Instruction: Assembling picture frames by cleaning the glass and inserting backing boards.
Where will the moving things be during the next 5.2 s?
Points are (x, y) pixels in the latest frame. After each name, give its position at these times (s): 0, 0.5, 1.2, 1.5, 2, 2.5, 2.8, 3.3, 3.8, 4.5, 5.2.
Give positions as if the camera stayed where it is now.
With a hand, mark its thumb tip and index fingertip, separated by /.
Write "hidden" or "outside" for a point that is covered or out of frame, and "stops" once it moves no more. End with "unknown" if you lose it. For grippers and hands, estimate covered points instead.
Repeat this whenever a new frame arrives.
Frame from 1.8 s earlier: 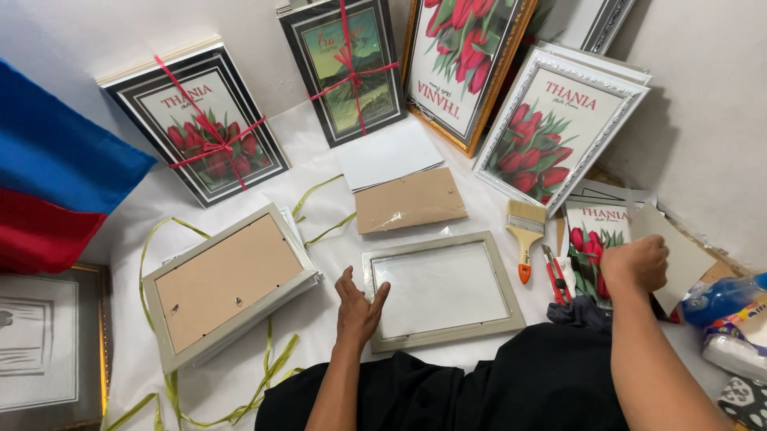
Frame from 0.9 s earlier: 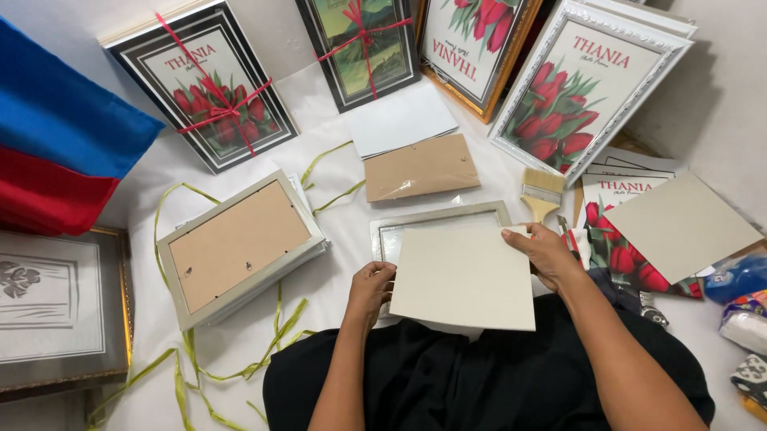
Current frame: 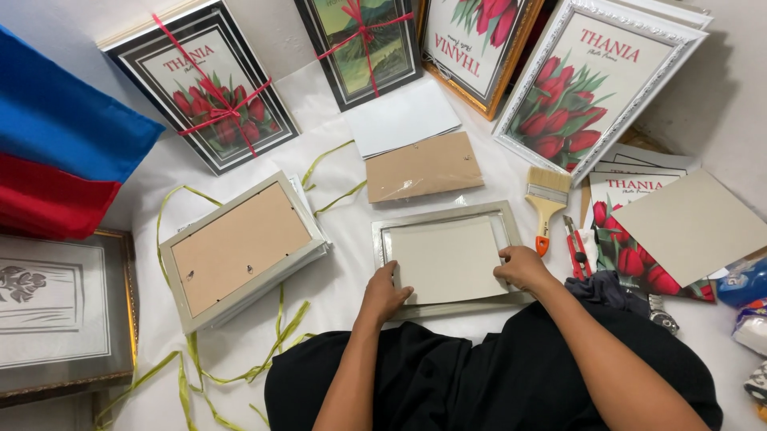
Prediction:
left hand: (409, 290)/(393, 264) (414, 303)/(397, 268) (417, 298)/(414, 282) (432, 298)/(426, 276) (443, 308)/(428, 276) (439, 298)/(417, 265) (432, 295)/(410, 263) (431, 300)/(407, 261) (433, 301)/(408, 262) (432, 298)/(406, 262) (427, 256)/(405, 240)
right hand: (493, 275)/(500, 256) (490, 281)/(490, 253) (483, 298)/(481, 289) (475, 300)/(477, 294) (467, 281)/(466, 257) (457, 296)/(462, 277) (466, 300)/(479, 292) (472, 286)/(473, 257) (469, 283)/(470, 259) (468, 283)/(469, 256) (450, 263)/(455, 239)

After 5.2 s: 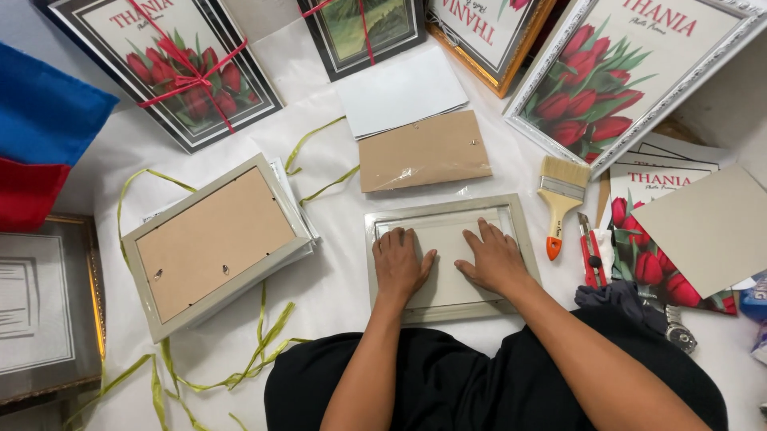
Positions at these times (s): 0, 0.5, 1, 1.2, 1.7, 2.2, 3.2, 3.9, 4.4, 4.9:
clear plastic sheet: (424, 162) (429, 157) (450, 232) (450, 258) (449, 260) (451, 258) (448, 263) (450, 263) (451, 261) (457, 262)
left hand: (434, 251)/(410, 232) (411, 178)/(399, 155) (417, 247)/(415, 243) (419, 284)/(419, 282) (427, 303)/(424, 292) (431, 307)/(436, 277) (437, 257)/(411, 228) (442, 280)/(416, 238) (444, 294)/(425, 242) (461, 251)/(432, 229)
right hand: (460, 262)/(467, 233) (464, 265)/(470, 234) (475, 229)/(485, 239) (460, 243)/(470, 245) (474, 308)/(472, 269) (479, 301)/(484, 262) (475, 254)/(482, 225) (481, 271)/(480, 233) (485, 279)/(478, 240) (482, 295)/(484, 267)

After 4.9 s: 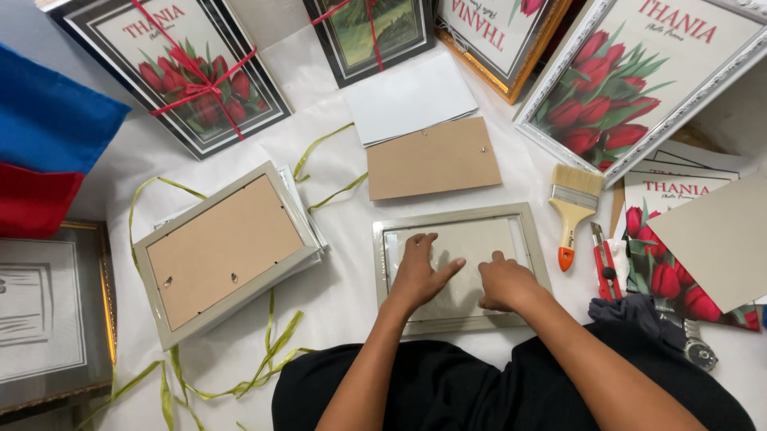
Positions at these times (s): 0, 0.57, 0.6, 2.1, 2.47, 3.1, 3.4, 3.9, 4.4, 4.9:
clear plastic sheet: (460, 268) (463, 290) (463, 290) (463, 290) (463, 290) (463, 290) (463, 290) hidden hidden hidden
brown backing board: (433, 159) (433, 158) (436, 158) (470, 253) (468, 254) (458, 257) (463, 261) (462, 272) stops
left hand: (464, 259)/(435, 236) (399, 179)/(406, 190) (399, 178)/(405, 188) (449, 330)/(458, 303) (444, 331)/(453, 311) (445, 329)/(452, 314) (444, 329)/(451, 315) (446, 327)/(446, 298) (447, 332)/(419, 295) (451, 339)/(418, 299)
right hand: (486, 302)/(488, 274) (476, 275)/(480, 247) (476, 274)/(479, 246) (536, 221)/(547, 213) (531, 227)/(549, 185) (524, 247)/(516, 201) (535, 252)/(519, 206) (527, 263)/(510, 215) (516, 262)/(515, 220) (512, 260)/(522, 238)

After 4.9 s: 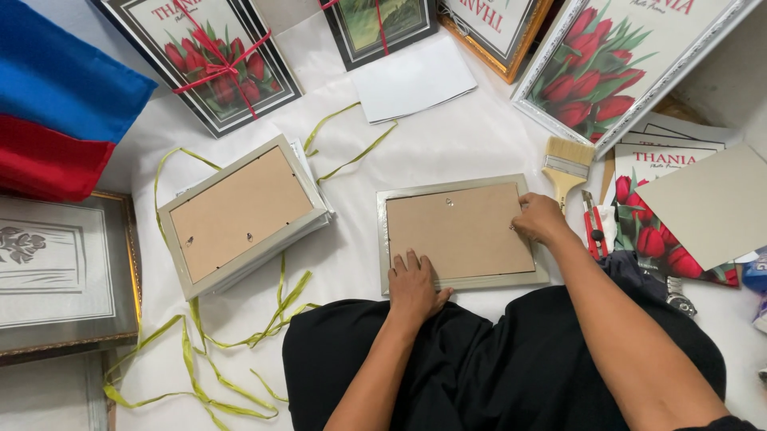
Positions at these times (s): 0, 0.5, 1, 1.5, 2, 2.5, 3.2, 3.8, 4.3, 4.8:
brown backing board: (458, 233) (458, 235) (458, 235) (456, 226) (454, 233) (458, 235) (458, 236) (456, 233) (462, 231) (470, 190)
left hand: (451, 292)/(421, 258) (446, 300)/(421, 260) (453, 302)/(426, 262) (465, 217)/(442, 176) (459, 226)/(446, 184) (463, 229)/(450, 187) (463, 231)/(450, 189) (459, 233)/(449, 190) (479, 246)/(464, 230) (490, 324)/(474, 281)
right hand: (510, 224)/(520, 205) (519, 228)/(524, 206) (518, 224)/(526, 207) (517, 188)/(514, 181) (517, 182)/(517, 184) (501, 195)/(511, 179) (495, 196)/(501, 187) (521, 152)/(521, 164) (492, 188)/(490, 191) (518, 167)/(514, 161)

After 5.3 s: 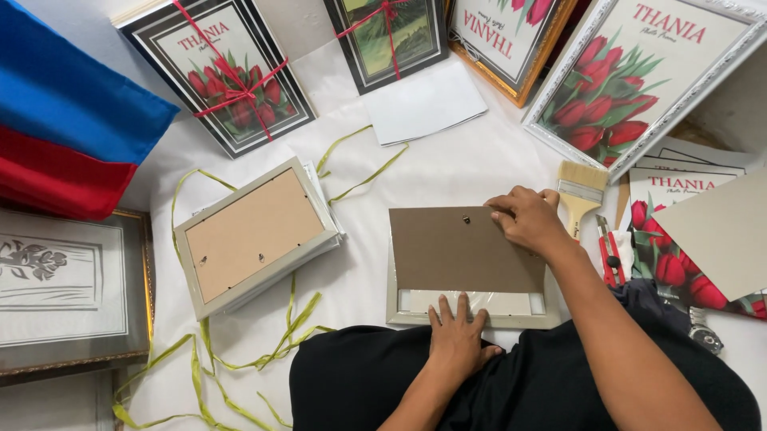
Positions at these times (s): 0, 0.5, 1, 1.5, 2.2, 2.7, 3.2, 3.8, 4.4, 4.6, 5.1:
brown backing board: (467, 250) (471, 264) (470, 268) (466, 279) (473, 267) (476, 267) (473, 265) (476, 266) (475, 266) (477, 267) (503, 196)
left hand: (497, 350)/(480, 310) (497, 347)/(478, 318) (492, 339)/(476, 307) (455, 315)/(436, 283) (406, 274)/(402, 261) (410, 285)/(406, 261) (418, 284)/(394, 255) (408, 275)/(392, 260) (407, 274)/(392, 260) (408, 273)/(391, 261) (410, 261)/(401, 255)
right hand: (495, 213)/(488, 207) (495, 237)/(483, 217) (494, 243)/(484, 220) (495, 259)/(489, 228) (543, 265)/(548, 248) (534, 266)/(547, 251) (543, 268)/(545, 252) (552, 255)/(546, 240) (532, 252)/(544, 239) (532, 247)/(547, 240) (583, 196)/(594, 199)

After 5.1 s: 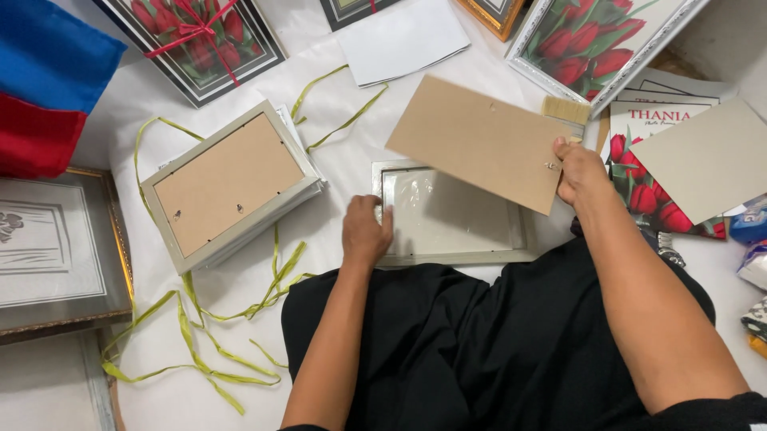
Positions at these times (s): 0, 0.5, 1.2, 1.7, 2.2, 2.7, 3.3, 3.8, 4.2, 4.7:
brown backing board: (482, 141) (463, 188) (452, 203) (446, 206) (449, 210) (451, 213) (453, 215) (452, 212) (454, 209) (438, 188)
left hand: (389, 208)/(379, 204) (457, 283)/(453, 248) (456, 282)/(451, 257) (457, 281)/(450, 241) (457, 276)/(446, 241) (455, 273)/(443, 251) (423, 209)/(411, 183) (417, 194)/(398, 168) (409, 177)/(401, 173) (368, 157)/(366, 160)
right hand: (561, 136)/(571, 140) (534, 152)/(530, 155) (505, 201)/(521, 167) (502, 206)/(515, 173) (515, 203)/(516, 179) (506, 203)/(518, 184) (490, 203)/(499, 169) (491, 189)/(496, 168) (489, 177)/(503, 162) (491, 155)/(490, 160)

